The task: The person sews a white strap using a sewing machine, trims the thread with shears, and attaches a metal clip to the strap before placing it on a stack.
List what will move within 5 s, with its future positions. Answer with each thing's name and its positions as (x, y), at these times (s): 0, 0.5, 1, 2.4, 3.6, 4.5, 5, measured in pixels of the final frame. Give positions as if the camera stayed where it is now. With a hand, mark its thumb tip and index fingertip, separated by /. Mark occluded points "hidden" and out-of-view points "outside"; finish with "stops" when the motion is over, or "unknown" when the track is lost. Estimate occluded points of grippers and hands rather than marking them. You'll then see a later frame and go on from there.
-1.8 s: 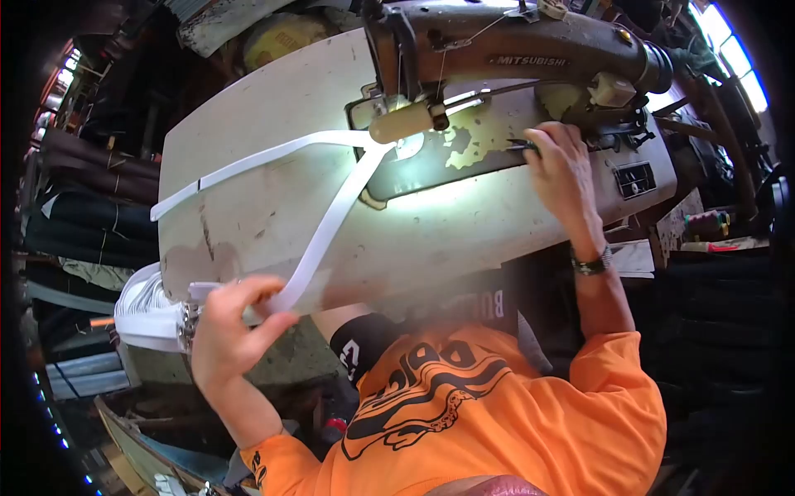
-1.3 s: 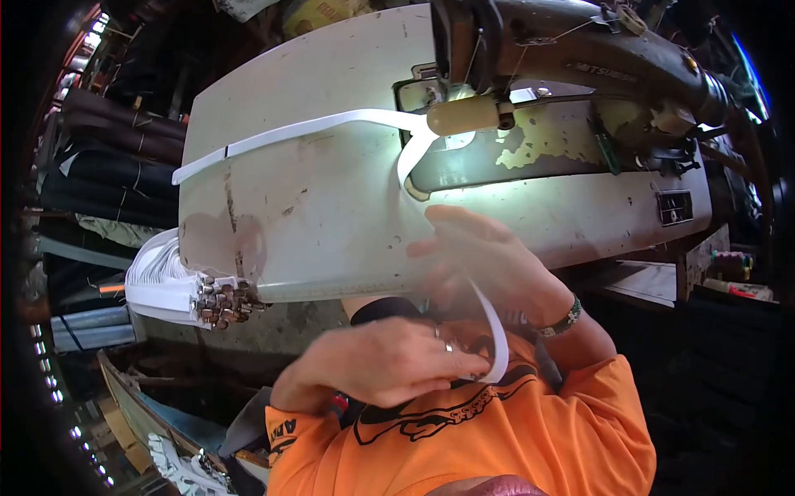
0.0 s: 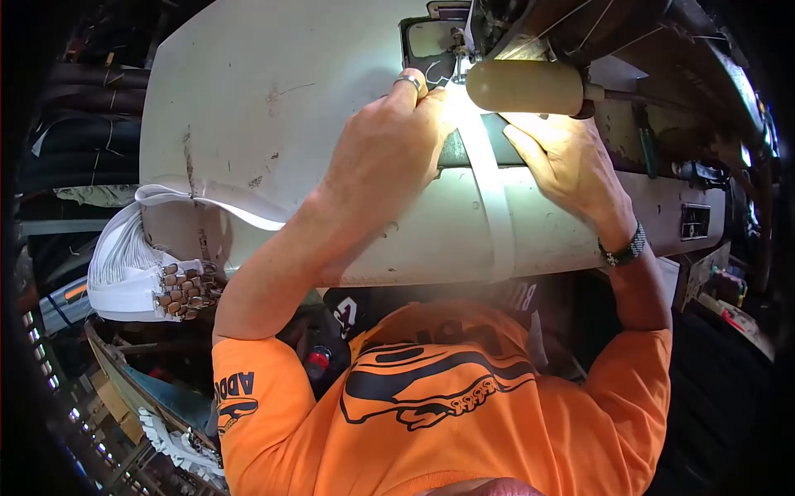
left hand: (444, 126)/(437, 116) (450, 122)/(445, 104) (449, 120)/(443, 96) (452, 113)/(426, 104) (446, 97)/(433, 82) (441, 93)/(457, 42) (443, 92)/(449, 47)
right hand: (515, 133)/(500, 107) (516, 134)/(496, 107) (516, 133)/(494, 107) (516, 134)/(498, 110) (515, 128)/(500, 109) (522, 184)/(517, 152) (530, 148)/(544, 144)

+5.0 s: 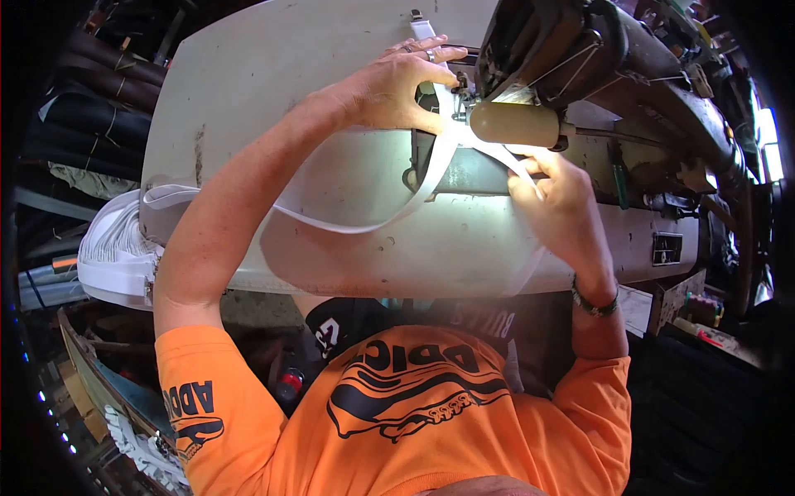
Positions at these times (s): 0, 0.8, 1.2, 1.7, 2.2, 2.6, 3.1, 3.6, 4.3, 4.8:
white Y-shaped suspender strap: (452, 131) (455, 131) (455, 132) (455, 130) (453, 126) (447, 116) stops
sewing machine handwheel: hidden hidden hidden hidden hidden hidden hidden (718, 205) (715, 207) (722, 189)
left hand: (441, 127)/(450, 87) (436, 126)/(447, 99) (433, 124)/(448, 95) (438, 123)/(446, 98) (437, 120)/(443, 94) (433, 120)/(440, 92) (428, 129)/(447, 94) (435, 117)/(448, 102) (431, 113)/(440, 106) (432, 117)/(442, 110)
right hand: (513, 178)/(525, 176) (507, 163)/(541, 185) (509, 159)/(551, 172) (513, 149)/(558, 164) (513, 140)/(549, 150) (523, 135)/(528, 123) (730, 134)/(728, 145) (718, 153)/(719, 158) (711, 170)/(717, 165) (712, 164)/(728, 161)

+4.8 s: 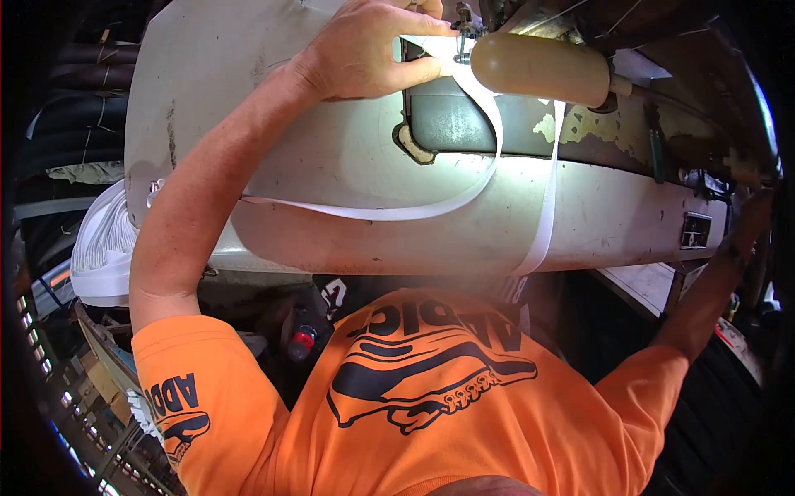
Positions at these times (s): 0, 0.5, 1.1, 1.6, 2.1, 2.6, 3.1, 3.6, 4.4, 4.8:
white Y-shaped suspender strap: (455, 60) (454, 65) (445, 78) (444, 78) (444, 78) (447, 75) (448, 72) (450, 72) (456, 78) (446, 79)
left hand: (431, 58)/(443, 49) (443, 69)/(441, 49) (454, 96)/(418, 82) (454, 98)/(436, 79) (453, 102)/(431, 81) (455, 92)/(428, 77) (462, 90)/(414, 79) (463, 91)/(419, 85) (407, 121)/(435, 97) (408, 117)/(427, 101)

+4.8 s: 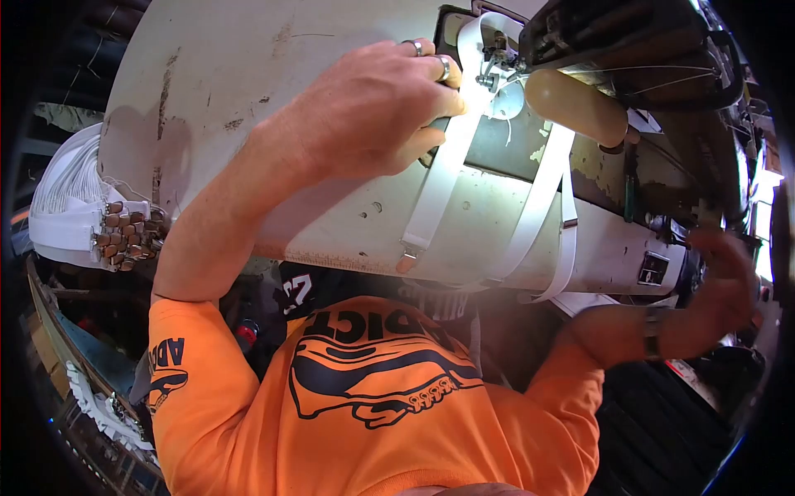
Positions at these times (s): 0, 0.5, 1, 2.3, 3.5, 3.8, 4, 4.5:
white Y-shaped suspender strap: (472, 94) (476, 69) (475, 66) (468, 79) (478, 89) (481, 90) (480, 90) (483, 98)
left hand: (427, 121)/(448, 110) (443, 52)/(489, 38) outside/(548, 9) (452, 89)/(473, 40) (466, 97)/(470, 66) (464, 103)/(470, 82) (460, 103)/(469, 82) (465, 125)/(469, 99)
right hand: (697, 279)/(713, 224) (751, 208)/(750, 196) (571, 148)/(582, 109) (593, 61)/(605, 58) (521, 139)/(515, 114) (517, 146)/(506, 121) (514, 146)/(503, 122) (521, 145)/(510, 122)

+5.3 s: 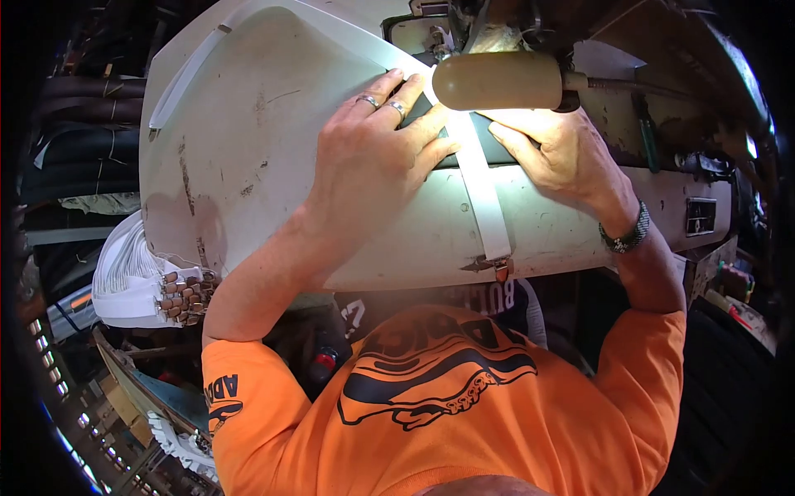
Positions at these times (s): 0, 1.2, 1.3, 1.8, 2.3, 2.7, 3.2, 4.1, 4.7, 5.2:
white Y-shaped suspender strap: (450, 112) (452, 111) (452, 111) (454, 102) (453, 104) (454, 105) (455, 100) (405, 124) (377, 149) (378, 148)
left hand: (445, 148)/(436, 122) (437, 154)/(433, 110) (435, 155)/(430, 108) (437, 149)/(434, 108) (475, 114)/(424, 73) (475, 103)/(430, 70) (476, 102)/(440, 69) (422, 142)/(391, 94) (398, 172)/(348, 120) (398, 159)/(350, 112)

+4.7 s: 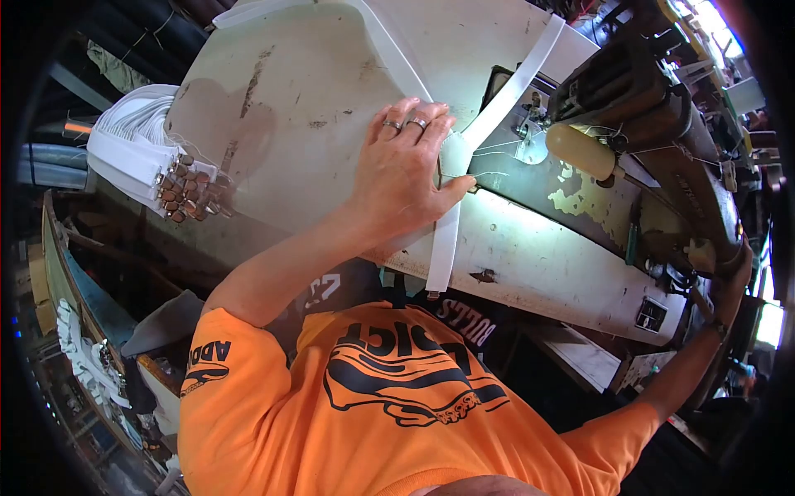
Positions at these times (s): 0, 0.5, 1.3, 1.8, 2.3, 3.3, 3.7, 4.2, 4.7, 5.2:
sewing machine handwheel: (738, 260) (732, 255) (731, 254) (729, 256) (728, 254) (740, 281) stops
length of white thread: hidden hidden (629, 133) (619, 130) (573, 404) outside (566, 408) (522, 286) hidden hidden
left hand: (461, 178)/(449, 121) (473, 169)/(457, 115) (613, 130)/(619, 125) (621, 120)/(613, 138) (582, 412)/(525, 385) unknown
right hand: (746, 244)/(738, 228) (745, 246)/(737, 225) (744, 256)/(743, 230) (743, 263)/(743, 237) (744, 263)/(744, 237) (580, 389)/(661, 396) (526, 452)/(547, 455) (666, 427)/(688, 373) (620, 243)/(593, 223) (612, 185)/(589, 191)

